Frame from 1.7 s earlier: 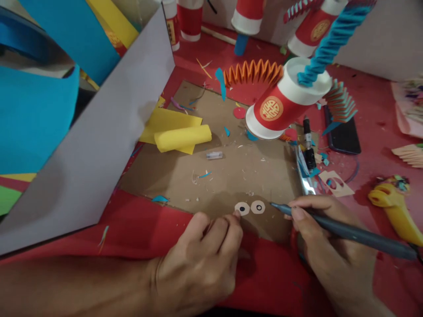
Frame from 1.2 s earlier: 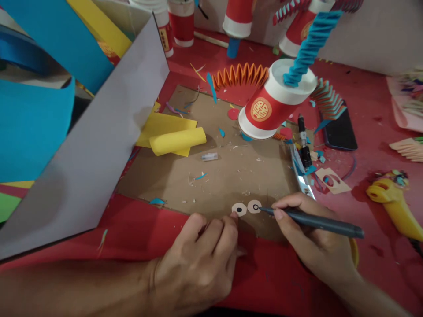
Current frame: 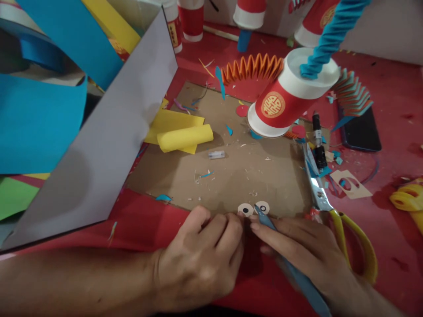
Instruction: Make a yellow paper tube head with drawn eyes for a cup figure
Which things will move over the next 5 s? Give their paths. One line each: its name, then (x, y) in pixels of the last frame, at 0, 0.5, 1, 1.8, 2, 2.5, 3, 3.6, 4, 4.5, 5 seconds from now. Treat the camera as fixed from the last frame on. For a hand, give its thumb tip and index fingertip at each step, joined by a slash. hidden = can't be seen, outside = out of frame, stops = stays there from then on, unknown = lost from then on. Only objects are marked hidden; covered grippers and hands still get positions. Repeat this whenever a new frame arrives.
grey marker pen: (294, 269) (307, 262) (332, 235) (317, 231) stops
left hand: (237, 237)/(240, 225) (249, 264)/(246, 260) (249, 245)/(267, 221) (246, 243)/(262, 217) (247, 244)/(262, 218) (248, 245)/(263, 219) (248, 247)/(263, 221) stops
right hand: (271, 242)/(250, 230) (277, 242)/(261, 226) (287, 216)/(288, 218) (279, 215)/(279, 216) (280, 213)/(279, 214) (279, 212)/(280, 215) (280, 212)/(281, 215) (277, 213)/(277, 214) stops

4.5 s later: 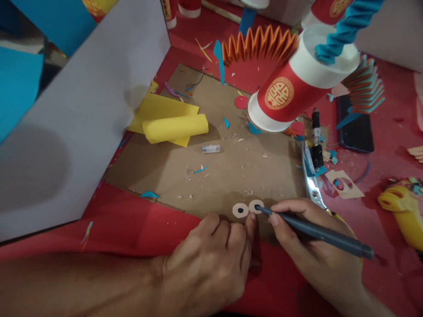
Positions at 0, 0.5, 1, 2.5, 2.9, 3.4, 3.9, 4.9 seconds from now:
grey marker pen: (316, 231) (316, 231) (315, 231) (341, 227) (338, 236) (313, 243) (297, 239) (294, 234)
left hand: (241, 247)/(257, 221) (241, 248)/(256, 222) (242, 248)/(257, 221) (245, 252)/(257, 221) (229, 253)/(246, 229) (223, 251)/(241, 229) stops
right hand: (274, 215)/(272, 214) (274, 215)/(273, 215) (274, 215)/(273, 217) (293, 208)/(290, 208) (287, 214)/(287, 212) (273, 224)/(270, 223) (262, 223)/(259, 219) (260, 217)/(259, 215)

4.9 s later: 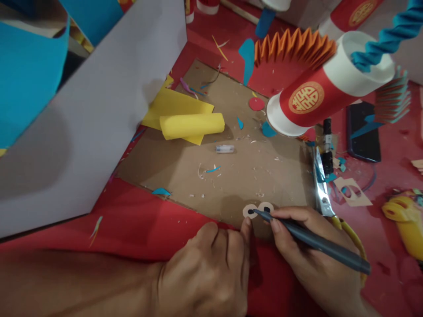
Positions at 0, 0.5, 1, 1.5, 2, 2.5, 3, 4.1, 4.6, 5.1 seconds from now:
right hand: (274, 219)/(272, 217) (271, 220)/(268, 216) (268, 227)/(264, 222) (271, 225)/(266, 220) (273, 222)/(270, 219) (274, 224)/(271, 220) (272, 226)/(269, 223) (272, 225)/(268, 221) (270, 226)/(266, 220) (273, 224)/(270, 221)

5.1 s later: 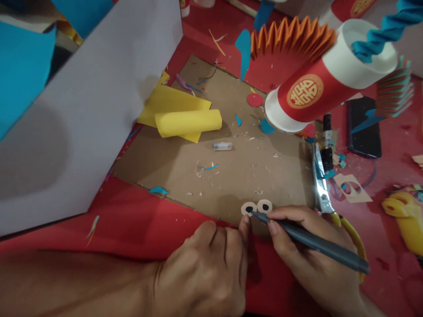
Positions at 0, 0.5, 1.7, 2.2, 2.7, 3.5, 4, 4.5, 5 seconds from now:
grey marker pen: (310, 240) (357, 242) (389, 244) (334, 253) (311, 240) (306, 239) (308, 240) (310, 241) (307, 246)
left hand: (236, 248)/(247, 231) (235, 245)/(252, 226) (247, 256)/(260, 244) (239, 236)/(251, 223) (239, 233)/(244, 224) (240, 235)/(245, 224) (240, 234)/(245, 222) stops
right hand: (271, 222)/(268, 219) (309, 216)/(304, 214) (341, 215)/(330, 207) (288, 230)/(289, 228) (274, 224)/(271, 220) (272, 224)/(269, 217) (272, 224)/(270, 217) (274, 225)/(272, 219) (270, 231)/(267, 223)

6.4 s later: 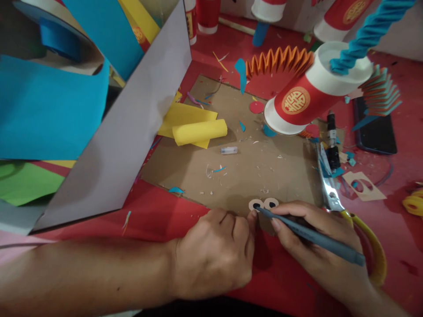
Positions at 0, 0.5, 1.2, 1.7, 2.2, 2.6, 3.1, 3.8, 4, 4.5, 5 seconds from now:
grey marker pen: (311, 234) (311, 235) (310, 235) (350, 235) (356, 234) (357, 231) (333, 223) (312, 222) (313, 224) (310, 224) (305, 224)
left hand: (247, 229)/(256, 216) (248, 231)/(256, 217) (248, 229)/(257, 217) (246, 224)/(256, 214) (254, 242)/(266, 229) (264, 237)/(275, 216) (275, 253)/(283, 228) (272, 246)/(275, 217) (269, 241)/(273, 215) (272, 272)/(280, 256) (261, 242)/(275, 228)
right hand: (276, 220)/(272, 214) (275, 222)/(272, 214) (276, 222)/(272, 215) (305, 210)/(303, 208) (311, 210)/(309, 209) (311, 210)/(311, 209) (296, 210)/(293, 199) (293, 212)/(282, 205) (290, 214)/(281, 206) (285, 213)/(279, 204) (282, 215)/(276, 206)

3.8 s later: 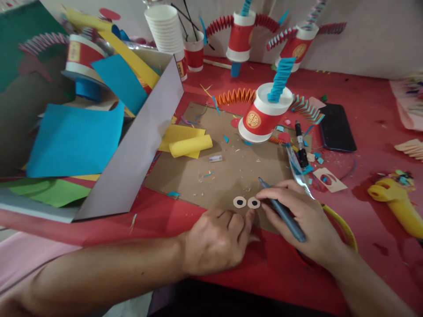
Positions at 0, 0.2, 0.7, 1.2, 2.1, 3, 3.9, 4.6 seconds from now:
grey marker pen: (282, 210) (282, 211) (280, 212) (276, 213) (306, 212) (292, 210) (292, 209) (297, 210)
left hand: (253, 234)/(254, 210) (251, 231)/(252, 208) (253, 256)/(258, 241) (245, 232)/(255, 218) (242, 225)/(252, 208) stops
right hand: (269, 204)/(259, 199) (266, 207)/(257, 200) (263, 206)/(255, 198) (260, 208)/(253, 200) (281, 198)/(266, 190) (267, 204)/(267, 205) (267, 205)/(267, 206) (270, 205)/(271, 208)

